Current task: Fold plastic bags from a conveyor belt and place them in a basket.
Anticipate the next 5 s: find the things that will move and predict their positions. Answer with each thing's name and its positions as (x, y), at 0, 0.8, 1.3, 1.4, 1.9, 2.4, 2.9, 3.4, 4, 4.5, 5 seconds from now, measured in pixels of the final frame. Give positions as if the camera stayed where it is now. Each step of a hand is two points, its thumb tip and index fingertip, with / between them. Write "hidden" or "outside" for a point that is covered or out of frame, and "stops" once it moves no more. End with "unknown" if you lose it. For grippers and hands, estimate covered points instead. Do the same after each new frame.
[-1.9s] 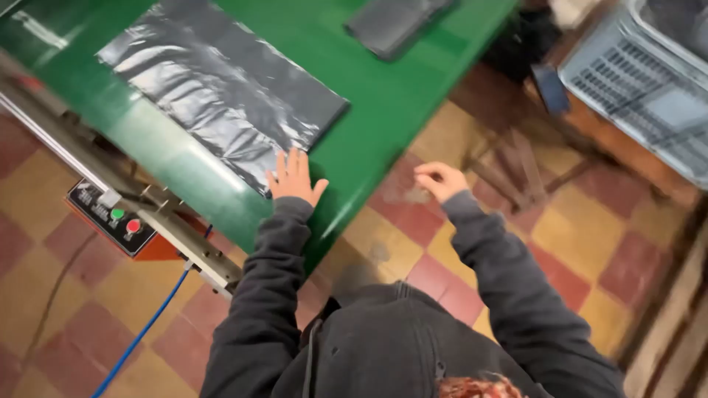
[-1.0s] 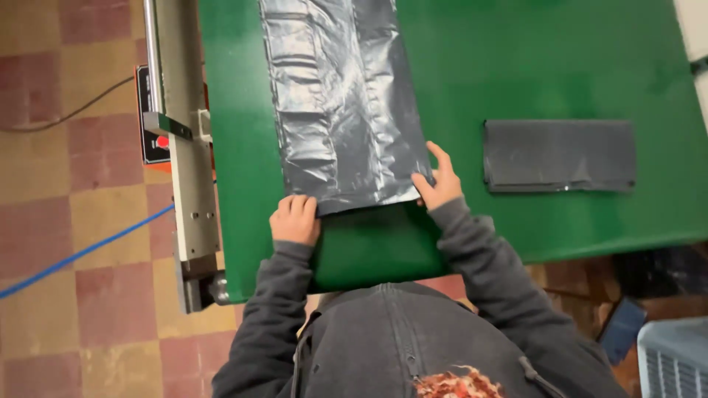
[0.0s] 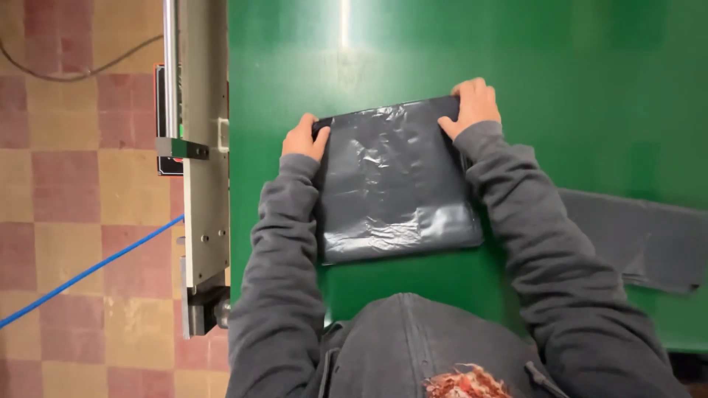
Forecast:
black plastic bag: (396, 182) (388, 209) (388, 218) (388, 214) (414, 225) (435, 251) (429, 240) (429, 240) (429, 240) (434, 240) (436, 307)
black plastic bag: (639, 241) (639, 241) (639, 241) (639, 241) (639, 241) (639, 241) (642, 235) (591, 231) (633, 251) (437, 231) (445, 294)
left hand: (327, 128)/(315, 125) (286, 195)/(331, 187) (336, 265)/(321, 241) (338, 267)/(339, 254) (381, 248)/(384, 242) (452, 264)/(454, 252) (546, 260)/(549, 258) (558, 212)/(553, 226) (614, 261)/(614, 250) (420, 219)/(393, 208) (425, 302)/(421, 283)
right hand: (439, 120)/(454, 96) (458, 232)/(449, 230) (451, 257)/(441, 243) (412, 273)/(398, 248) (416, 276)/(411, 262) (515, 291)/(516, 278) (585, 258)/(592, 239) (581, 272)/(570, 267) (634, 255)/(648, 244) (456, 236)/(462, 215) (448, 297)/(448, 274)

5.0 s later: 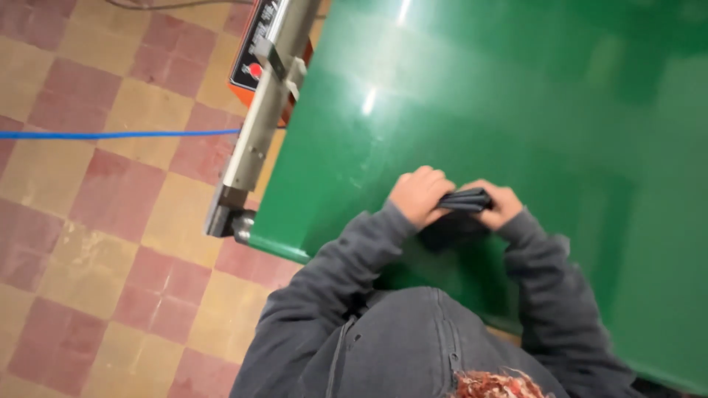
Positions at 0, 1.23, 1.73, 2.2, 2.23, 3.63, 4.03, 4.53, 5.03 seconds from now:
black plastic bag: (459, 212) (623, 328) outside outside outside (640, 385) (690, 390) (649, 371) hidden
black plastic bag: (462, 206) (628, 329) outside outside outside (645, 386) (694, 390) (653, 370) hidden
light blue-gray plastic basket: (647, 365) (647, 365) outside outside outside outside stops
right hand: (466, 207)/(464, 187) (648, 356)/(650, 347) outside outside outside outside/(638, 396) outside (627, 350)/(627, 341) outside

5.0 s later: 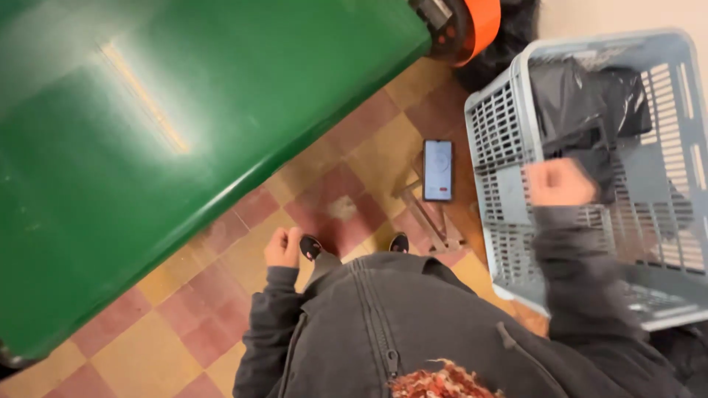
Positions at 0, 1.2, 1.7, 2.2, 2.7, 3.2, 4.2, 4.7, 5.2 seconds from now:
left hand: (297, 231)/(296, 241) (217, 212)/(217, 216) (253, 165)/(248, 165) (232, 184)/(221, 181) (220, 192)/(215, 194) (241, 207)/(227, 186) (267, 149)/(237, 121) (168, 102)/(166, 89) outside
right hand: (505, 166)/(522, 168) (375, 136)/(380, 129) (197, 158)/(195, 173) (200, 137)/(183, 172) (216, 180)/(214, 160) (271, 182)/(255, 136) (309, 49)/(324, 35) (325, 45)/(331, 62) outside

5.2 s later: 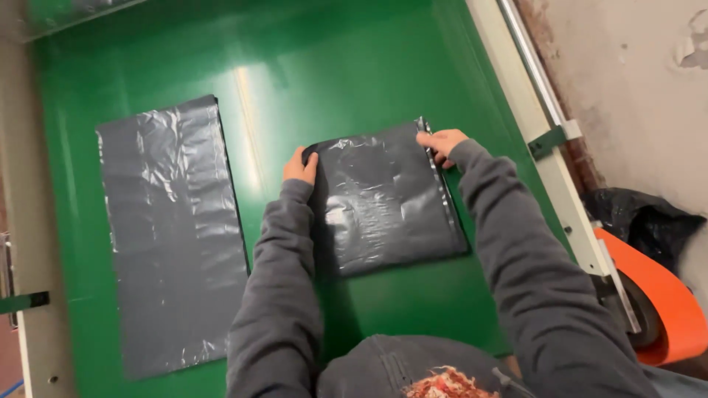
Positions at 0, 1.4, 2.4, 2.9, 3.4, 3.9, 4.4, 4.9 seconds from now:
black plastic bag: (385, 199) (381, 236) (391, 241) (407, 254) (410, 261) (417, 257) stops
black plastic bag: (171, 238) (171, 238) (171, 238) (171, 238) (171, 238) (179, 245) (216, 288) (255, 223)
left hand: (316, 149)/(307, 145) (322, 228)/(335, 224) (352, 278)/(351, 271) (371, 258)/(384, 264) (357, 289)/(329, 272) (233, 353)/(225, 338) outside (160, 204)/(154, 204)
right hand: (422, 123)/(430, 146) (455, 243)/(445, 243) (383, 280)/(374, 244) (429, 267)/(426, 270) (444, 280)/(451, 267) (232, 355)/(231, 303) (278, 384)/(273, 374) (238, 174)/(241, 160)

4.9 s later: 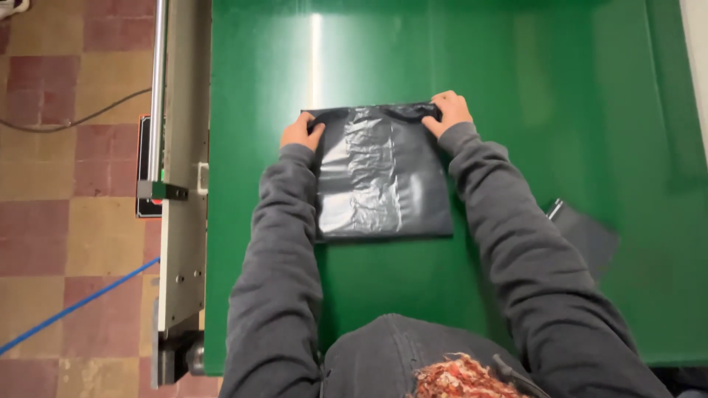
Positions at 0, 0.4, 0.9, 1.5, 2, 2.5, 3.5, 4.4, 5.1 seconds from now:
black plastic bag: (584, 238) (584, 238) (584, 238) (584, 238) (584, 238) (584, 238) outside hidden hidden
black plastic bag: (382, 171) (378, 174) (377, 207) (379, 200) (395, 222) (462, 229) outside hidden hidden
black plastic bag: hidden hidden hidden hidden hidden hidden hidden (610, 227) (583, 136)
left hand: (324, 123)/(313, 121) (364, 158)/(347, 145) (297, 184)/(320, 183) (334, 251)/(334, 236) (377, 252)/(378, 246) (460, 247)/(455, 240) (635, 367)/(652, 352) (546, 377)/(553, 338) (548, 341)/(552, 296)
right hand: (423, 114)/(431, 101) (414, 128)/(417, 114) (437, 239)/(427, 233) (427, 227)/(425, 221) (400, 274)/(394, 263) (481, 246)/(504, 237) outside outside (612, 212)/(634, 208)

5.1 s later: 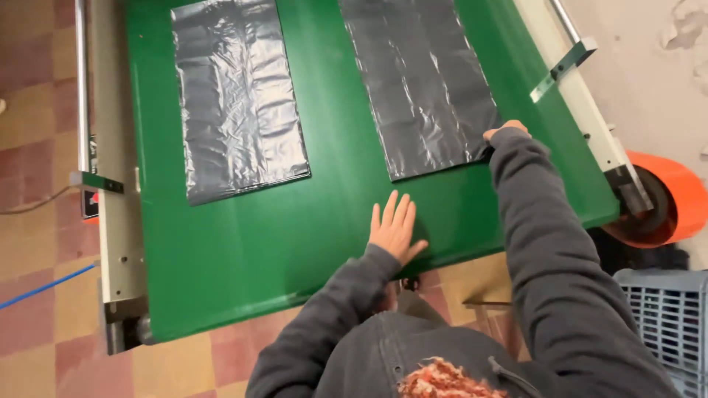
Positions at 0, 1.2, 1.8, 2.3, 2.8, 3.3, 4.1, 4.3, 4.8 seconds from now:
black plastic bag: (420, 83) (410, 137) (406, 130) (412, 152) (424, 157) (438, 161) (422, 162) stops
black plastic bag: (239, 97) (239, 97) (239, 97) (239, 97) (239, 97) (239, 97) (219, 132) (213, 135) (216, 180)
left hand: (425, 245)/(412, 202) (349, 112)/(338, 112) (379, 107)/(361, 101) (322, 162)/(364, 155) (410, 218)/(406, 215) (411, 157)/(399, 161) (289, 204)/(263, 176) (269, 185)/(264, 178) (209, 269)/(210, 267)
right hand: (476, 141)/(495, 135) (428, 94)/(434, 73) (412, 104)/(412, 89) (445, 161)/(439, 157) (419, 212)/(408, 194) (456, 182)/(452, 181) (303, 169)/(299, 161) (276, 155)/(273, 143) (340, 234)/(337, 230)

